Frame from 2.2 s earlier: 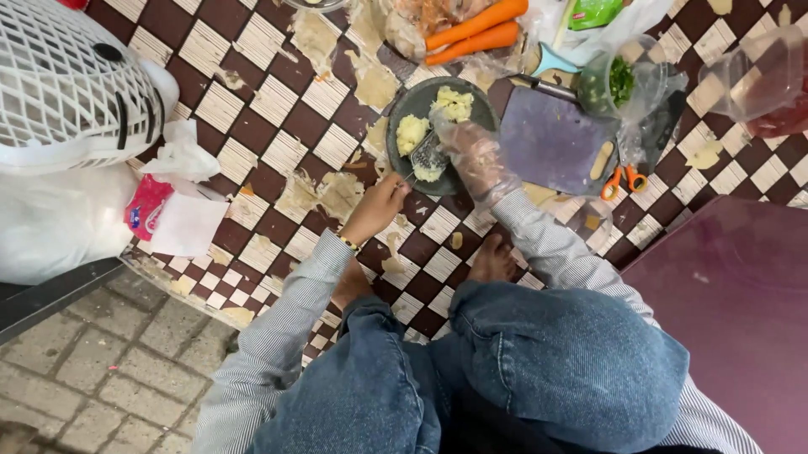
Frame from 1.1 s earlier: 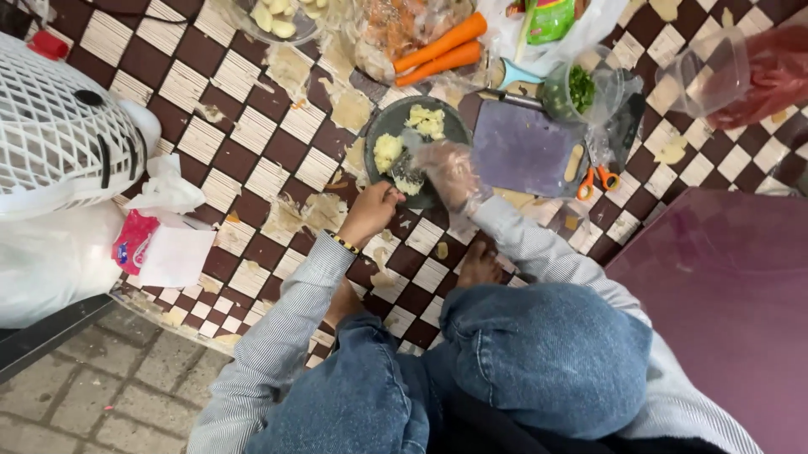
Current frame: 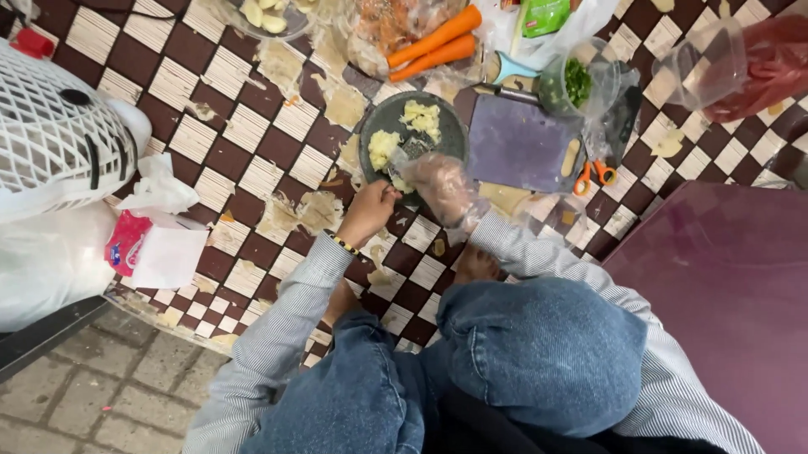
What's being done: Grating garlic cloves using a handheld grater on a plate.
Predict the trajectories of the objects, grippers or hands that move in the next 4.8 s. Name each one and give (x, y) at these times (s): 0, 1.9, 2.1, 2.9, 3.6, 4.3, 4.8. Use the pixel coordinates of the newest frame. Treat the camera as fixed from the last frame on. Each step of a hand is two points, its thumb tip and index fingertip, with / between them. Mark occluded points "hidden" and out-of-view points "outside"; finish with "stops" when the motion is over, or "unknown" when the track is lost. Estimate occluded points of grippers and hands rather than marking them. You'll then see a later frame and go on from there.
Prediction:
peeled garlic clove: (403, 165) (408, 159) (408, 160) (409, 161) (419, 145) (419, 144) hidden
right hand: (431, 153)/(426, 156) (419, 166)/(413, 153) (420, 149)/(420, 152) (420, 170)/(421, 164) (419, 155)/(416, 152) stops

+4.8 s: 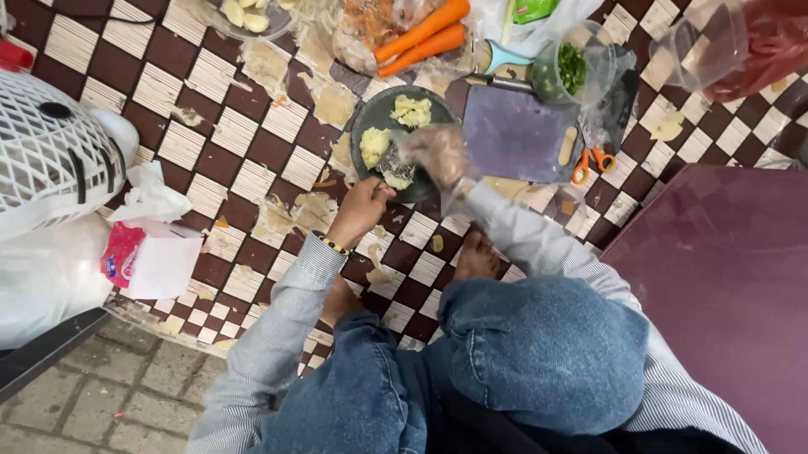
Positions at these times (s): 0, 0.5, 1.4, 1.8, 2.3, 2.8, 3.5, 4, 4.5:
peeled garlic clove: hidden hidden (408, 154) (403, 149) hidden hidden (392, 158) (391, 152) (402, 143)
right hand: (410, 159)/(401, 156) (407, 161)/(400, 157) (409, 164)/(410, 147) (404, 151)/(406, 146) (422, 140)/(424, 138) (407, 140)/(414, 147) (400, 153)/(408, 158) (422, 152)/(409, 135) (405, 152)/(412, 157)

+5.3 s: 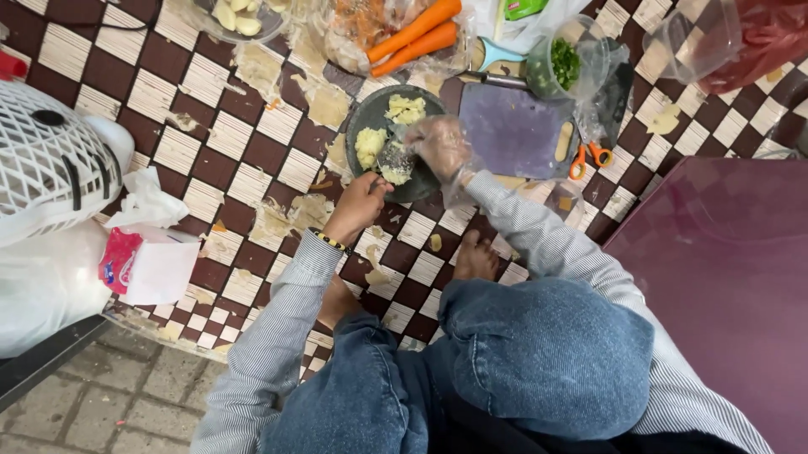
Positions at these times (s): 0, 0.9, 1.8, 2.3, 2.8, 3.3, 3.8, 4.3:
small metal handheld grater: (395, 160) (393, 160) (390, 149) (393, 131) (393, 145) (383, 145) hidden hidden
left hand: (382, 185)/(391, 188) (381, 184)/(390, 188) (371, 185)/(374, 191) (378, 172)/(380, 174) (375, 181)/(378, 182) (364, 179)/(356, 175) (366, 181)/(367, 176) (367, 175)/(369, 170)
right hand: (402, 155)/(402, 148) (396, 152)/(396, 146) (461, 121)/(439, 103) (413, 174)/(392, 162) (419, 127)/(406, 113) (425, 142)/(426, 132) (390, 149)/(387, 148) (403, 156)/(387, 143)

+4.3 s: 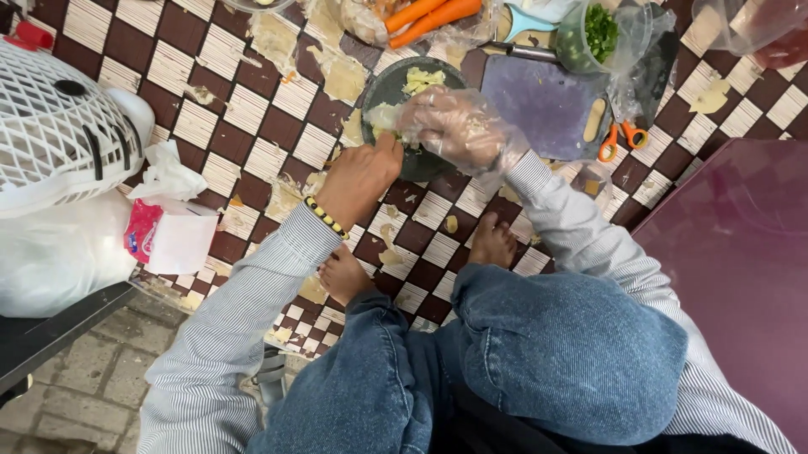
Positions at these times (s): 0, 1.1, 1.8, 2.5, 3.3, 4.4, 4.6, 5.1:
small metal handheld grater: hidden (390, 141) (387, 147) (387, 146) (394, 137) (395, 124) (393, 112) (400, 104)
left hand: (379, 155)/(382, 150) (373, 171)/(371, 157) (365, 180)/(364, 164) (358, 166)/(360, 166) (352, 164)/(363, 164) (350, 178)/(353, 151) (356, 160)/(366, 152) (358, 154)/(374, 147)
right hand: (418, 135)/(401, 121) (437, 147)/(388, 127) (435, 131)/(384, 115) (422, 125)/(398, 110) (450, 141)/(414, 101) (439, 119)/(407, 99) (417, 149)/(380, 142) (425, 148)/(400, 137)

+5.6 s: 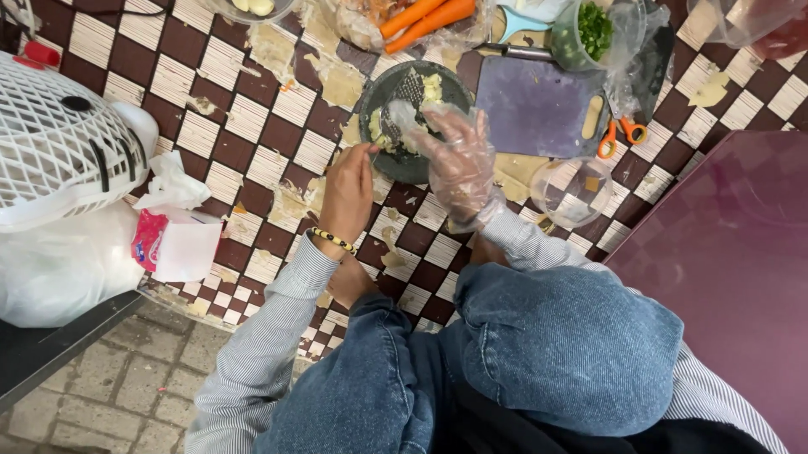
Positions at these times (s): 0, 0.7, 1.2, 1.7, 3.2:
small metal handheld grater: (403, 103) (393, 131) (387, 147) (385, 124) (391, 142)
left hand: (365, 159)/(377, 148) (349, 173)/(367, 168) (348, 183)/(367, 179) (347, 172)/(364, 163) (344, 185)/(353, 172)
right hand: (425, 137)/(399, 128) (459, 140)/(424, 102) (447, 143)/(400, 115) (445, 157)/(422, 114) (431, 122)/(411, 88)

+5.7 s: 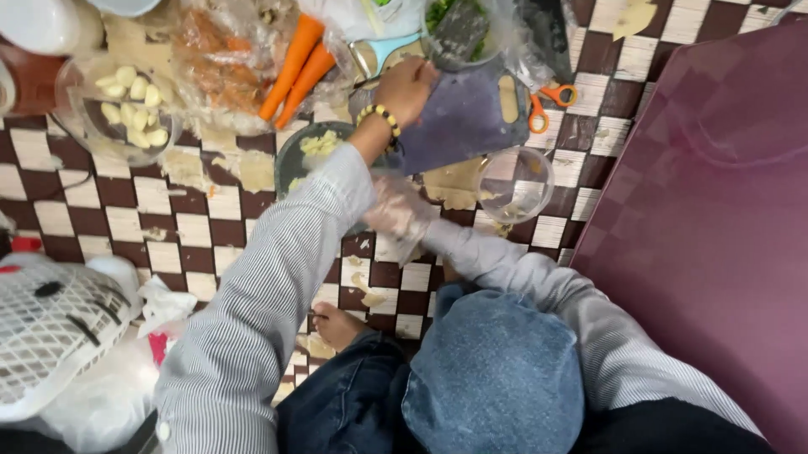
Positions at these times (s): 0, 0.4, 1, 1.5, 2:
left hand: (431, 67)/(434, 78) (360, 116)/(359, 82) (421, 285)/(416, 254) (418, 251)/(397, 228) (326, 204)/(326, 217)
right hand: (375, 203)/(375, 198) (421, 111)/(359, 108) (335, 176)/(334, 171) (340, 163)/(338, 144) (360, 232)/(342, 213)

